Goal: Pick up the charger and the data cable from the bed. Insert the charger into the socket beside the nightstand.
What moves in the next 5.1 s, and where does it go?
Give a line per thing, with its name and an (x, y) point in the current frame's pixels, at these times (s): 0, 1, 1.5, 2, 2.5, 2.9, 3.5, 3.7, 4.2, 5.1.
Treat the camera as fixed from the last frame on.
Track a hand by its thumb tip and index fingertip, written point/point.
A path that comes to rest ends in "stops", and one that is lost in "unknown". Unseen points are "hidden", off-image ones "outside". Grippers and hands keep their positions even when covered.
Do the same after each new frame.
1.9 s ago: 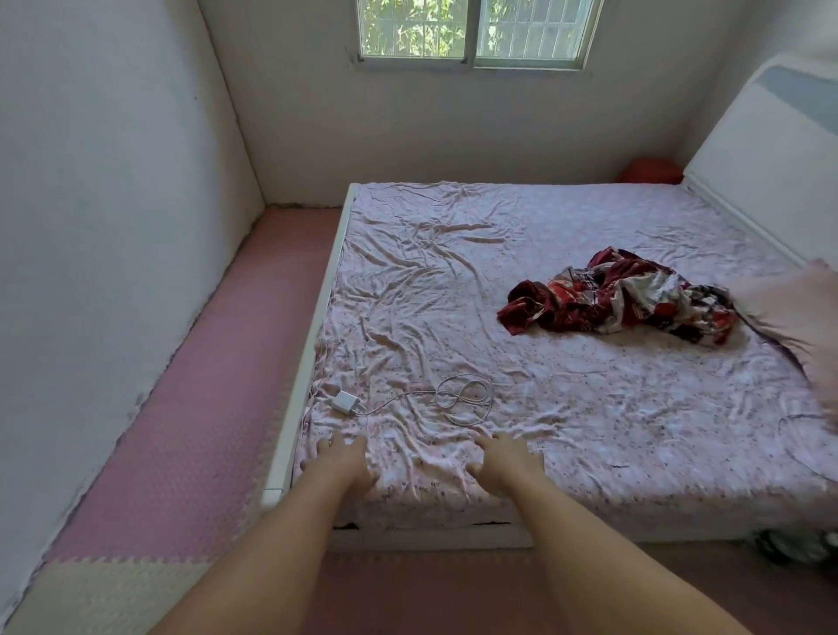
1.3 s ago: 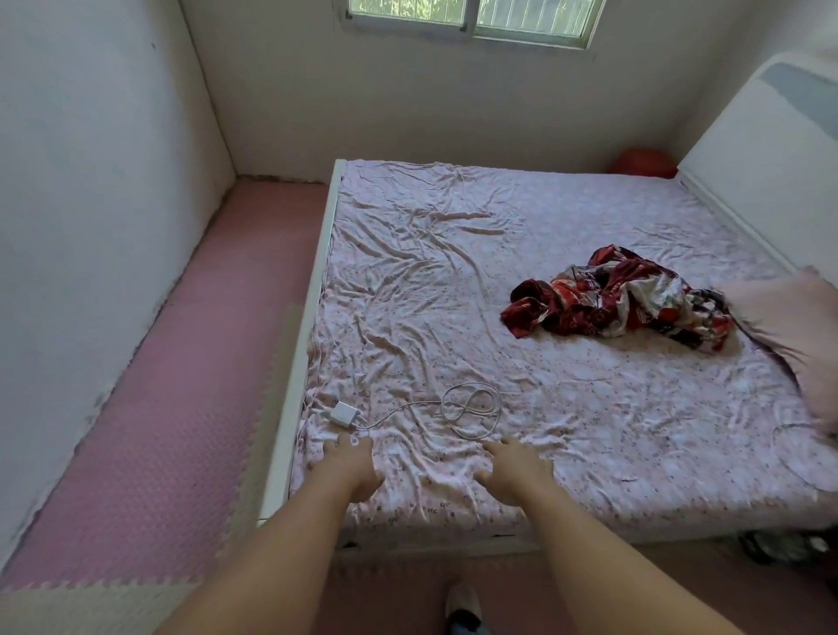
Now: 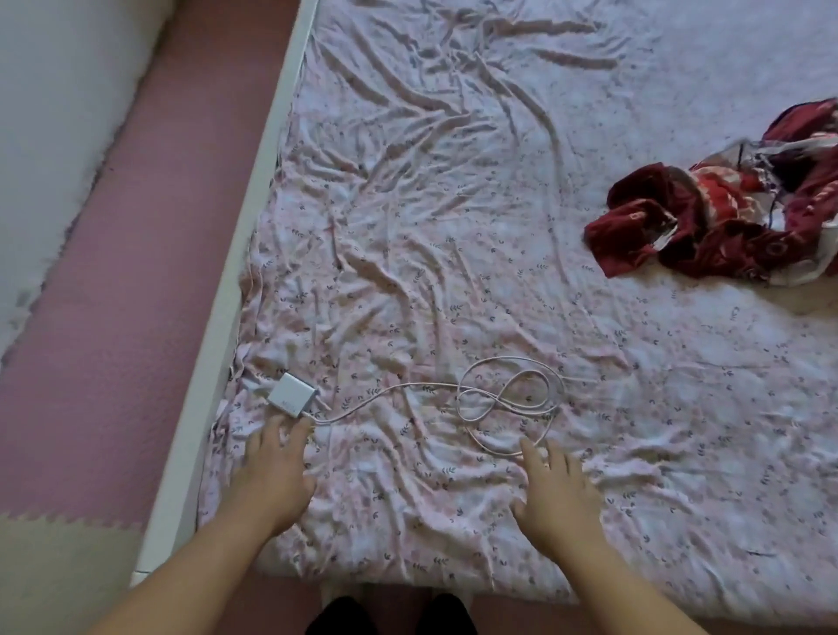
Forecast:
white charger plug: (291, 394) (286, 390) (294, 391) (335, 381) (427, 425) hidden hidden hidden hidden hidden
white data cable: (495, 399) (493, 387) (486, 385) (495, 402) (678, 563) hidden hidden hidden hidden hidden
left hand: (312, 469)/(307, 411) (314, 387)/(297, 372) (308, 388)/(301, 373) (337, 376)/(329, 353) (444, 423)/(452, 376) unknown
right hand: (511, 492)/(526, 432) (492, 368)/(546, 418) (510, 395)/(513, 391) (520, 404)/(516, 402) (719, 580)/(717, 577) unknown

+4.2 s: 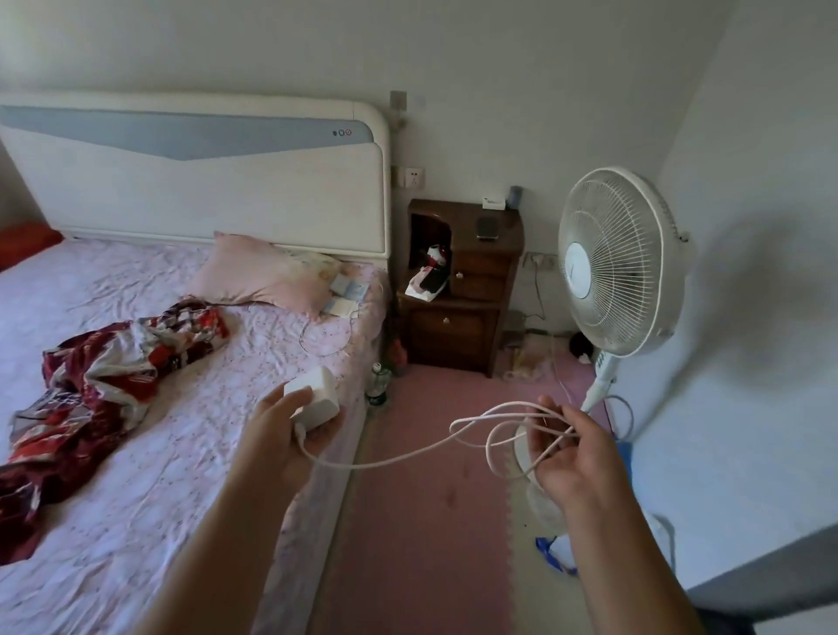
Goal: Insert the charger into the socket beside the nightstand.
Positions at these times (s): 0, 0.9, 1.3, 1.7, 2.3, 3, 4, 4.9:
white charger plug: (312, 398) (335, 267) (372, 233) (392, 222) (396, 189) (401, 173) (427, 163) (417, 172)
white data cable: (495, 429) (455, 287) (473, 245) (482, 227) (468, 193) (462, 177) (478, 166) (456, 175)
left hand: (315, 391)/(306, 378) (336, 264)/(335, 259) (374, 230)/(370, 227) (395, 218)/(390, 217) (397, 185)/(394, 185) (402, 170)/(399, 169) (429, 160)/(423, 162) (413, 168)/(414, 172)
right hand: (554, 402)/(547, 399) (496, 265)/(493, 265) (507, 225)/(505, 229) (512, 208)/(510, 209) (494, 180)/(493, 183) (485, 164)/(485, 169) (495, 155)/(494, 156) (468, 165)/(468, 168)

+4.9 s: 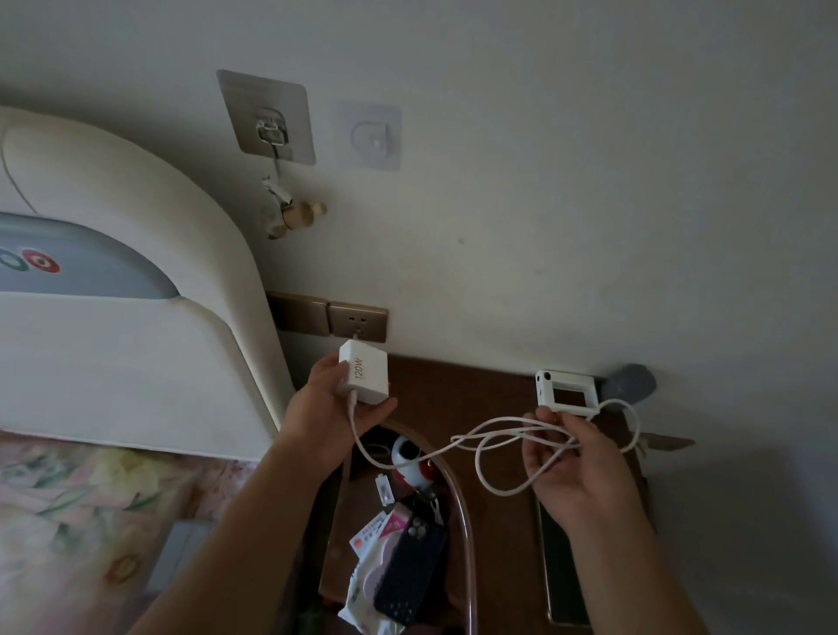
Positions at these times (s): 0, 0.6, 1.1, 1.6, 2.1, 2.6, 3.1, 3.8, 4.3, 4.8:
white charger plug: (364, 371) (355, 355) (358, 356) (351, 349) (352, 346) (354, 344) stops
white data cable: (504, 443) (479, 430) (480, 430) (480, 431) (477, 431) (478, 435) (476, 438) (476, 434) (481, 442) (509, 453)
left hand: (350, 366)/(355, 355) (358, 353)/(350, 328) (357, 354)/(355, 326) (354, 348)/(347, 320) (354, 344)/(347, 316) (358, 340)/(348, 318) (359, 340)/(348, 323) (361, 329)/(346, 319) stops
right hand: (549, 410)/(542, 401) (509, 406)/(504, 402) (505, 409)/(503, 405) (511, 413)/(508, 410) (510, 414)/(504, 410) (510, 418)/(504, 413) (507, 423)/(503, 417) (503, 413)/(501, 409) (512, 422)/(508, 416) (535, 433)/(528, 430)

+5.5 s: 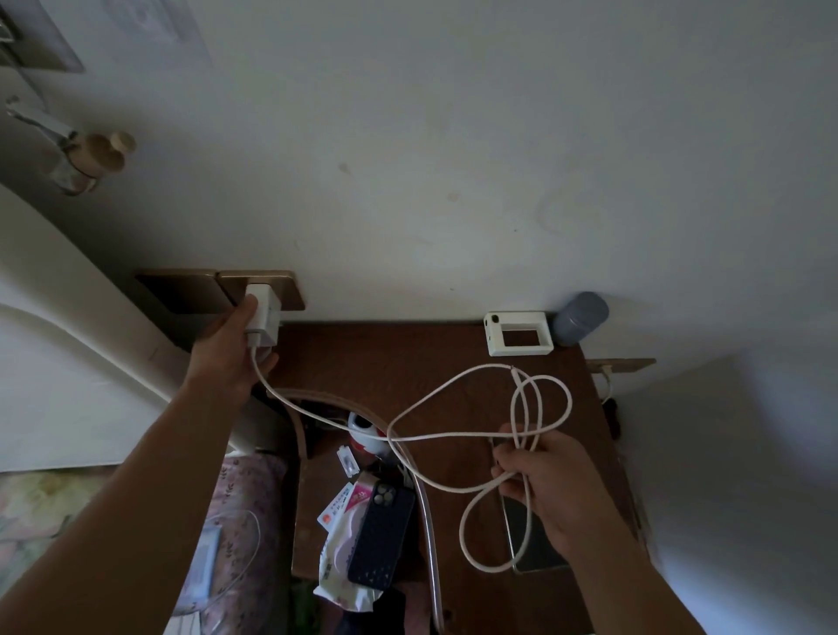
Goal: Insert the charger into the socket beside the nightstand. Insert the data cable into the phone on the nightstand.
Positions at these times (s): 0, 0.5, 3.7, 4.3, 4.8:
white data cable: (484, 436) (492, 465) hidden outside outside
left hand: (254, 300)/(251, 311) (220, 431)/(217, 418) unknown
right hand: (499, 454)/(495, 436) (519, 495)/(510, 460) unknown

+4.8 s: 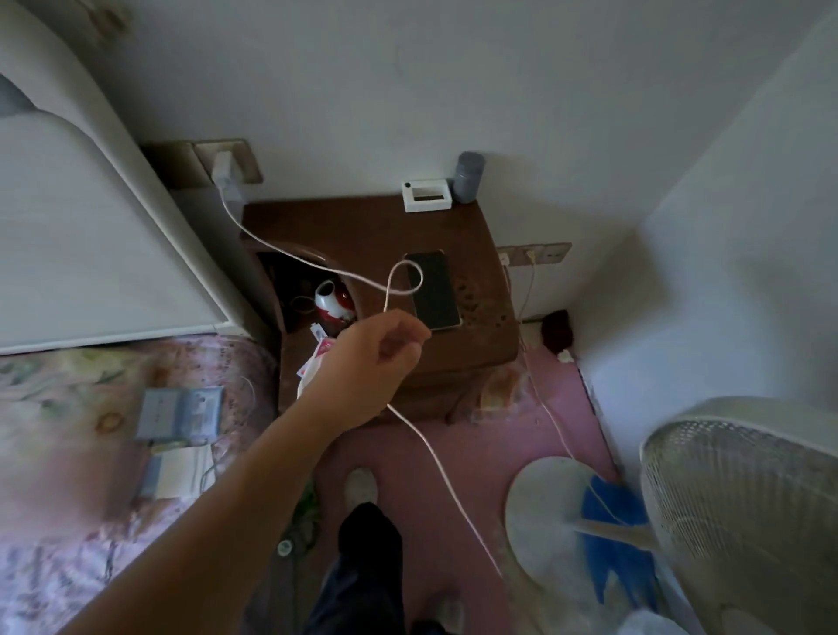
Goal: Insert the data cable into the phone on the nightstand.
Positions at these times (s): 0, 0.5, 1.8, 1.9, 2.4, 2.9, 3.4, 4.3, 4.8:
white data cable: (399, 416) (382, 455) (427, 375) stops
left hand: (415, 342)/(430, 336) (407, 348)/(421, 340) (408, 266)/(413, 244) stops
right hand: outside (495, 478)/(492, 494) (446, 338)/(448, 338) (444, 339)/(447, 338) (439, 336)/(443, 338) stops

